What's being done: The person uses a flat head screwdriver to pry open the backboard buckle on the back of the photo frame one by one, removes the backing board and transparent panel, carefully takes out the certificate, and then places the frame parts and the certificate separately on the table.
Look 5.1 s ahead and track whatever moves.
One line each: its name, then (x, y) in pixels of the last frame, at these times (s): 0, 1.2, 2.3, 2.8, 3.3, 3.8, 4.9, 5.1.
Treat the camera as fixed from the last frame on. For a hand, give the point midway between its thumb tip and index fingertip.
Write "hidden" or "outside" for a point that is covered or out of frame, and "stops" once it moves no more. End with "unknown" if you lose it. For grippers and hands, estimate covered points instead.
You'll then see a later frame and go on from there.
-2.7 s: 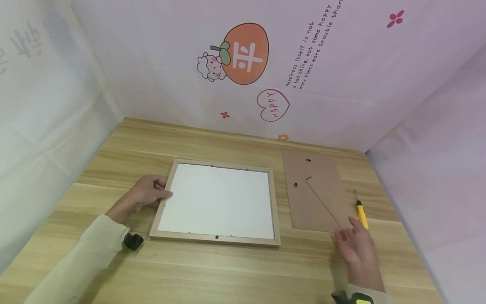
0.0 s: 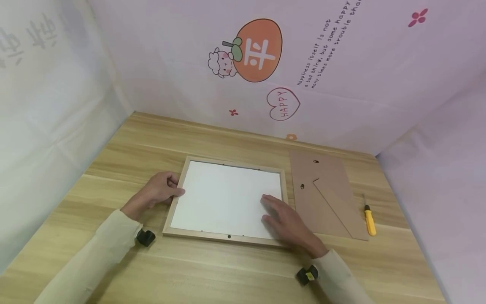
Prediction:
pink-bordered certificate: (230, 198) (230, 197) (230, 195) (233, 189) (229, 195) (230, 191) (246, 163) (250, 152)
wooden photo frame: (230, 200) (230, 200) (230, 200) (231, 201) (231, 201) (231, 202) (232, 215) (232, 217)
left hand: (186, 189) (187, 189) (186, 189) (186, 188) (186, 188) (185, 189) (185, 198) (185, 201)
right hand: (268, 207) (259, 220) (284, 219) (286, 210) (280, 214) (282, 209) (309, 164) (312, 155)

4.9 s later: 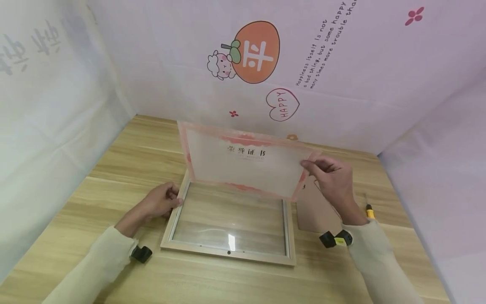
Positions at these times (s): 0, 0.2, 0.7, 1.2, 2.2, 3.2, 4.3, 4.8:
pink-bordered certificate: (245, 163) (248, 152) (252, 132) (251, 138) (247, 155) (248, 161) stops
wooden photo frame: (232, 215) (232, 217) (233, 227) stops
left hand: (186, 198) (186, 202) (185, 210) stops
right hand: (308, 163) (311, 155) (306, 139) (296, 137) (288, 147) (291, 156) stops

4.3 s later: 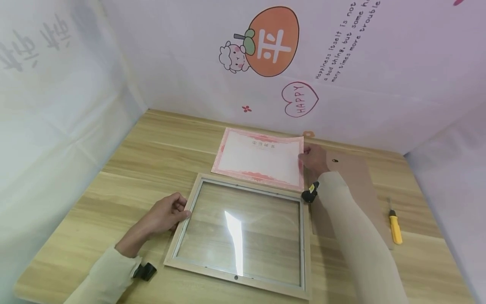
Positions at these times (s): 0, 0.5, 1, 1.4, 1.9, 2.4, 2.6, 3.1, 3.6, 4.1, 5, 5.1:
left hand: (193, 210) (193, 211) (192, 211) (193, 211) (194, 212) (195, 207) (211, 214) (235, 251) (233, 254) (232, 258) (230, 254) (229, 252)
right hand: (307, 155) (305, 156) (306, 157) (307, 175) (307, 194) stops

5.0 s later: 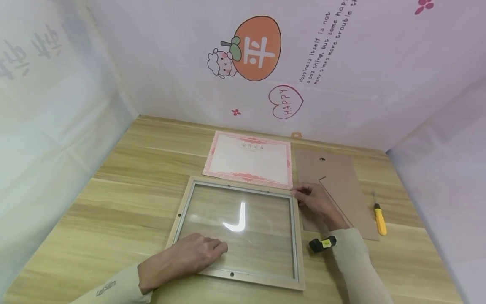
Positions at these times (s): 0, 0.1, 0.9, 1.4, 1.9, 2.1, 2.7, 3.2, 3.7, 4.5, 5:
transparent panel: (238, 228) (237, 228) (238, 222) (239, 230) (239, 232) (238, 233) (237, 235) (237, 237) (238, 239) (246, 227) (230, 203)
left hand: (222, 250) (222, 249) (225, 228) (228, 244) (226, 252) (225, 257) (219, 268) (222, 277) (223, 293) (209, 209) (193, 180)

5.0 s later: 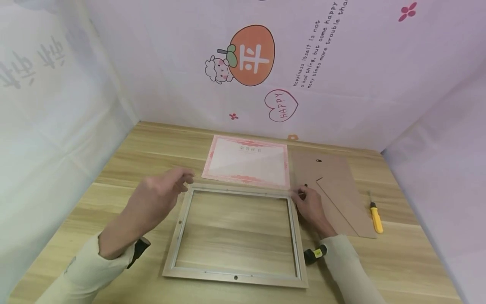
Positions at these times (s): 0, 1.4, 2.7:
transparent panel: (228, 203) (161, 172) hidden
left hand: (193, 179) (131, 149) unknown

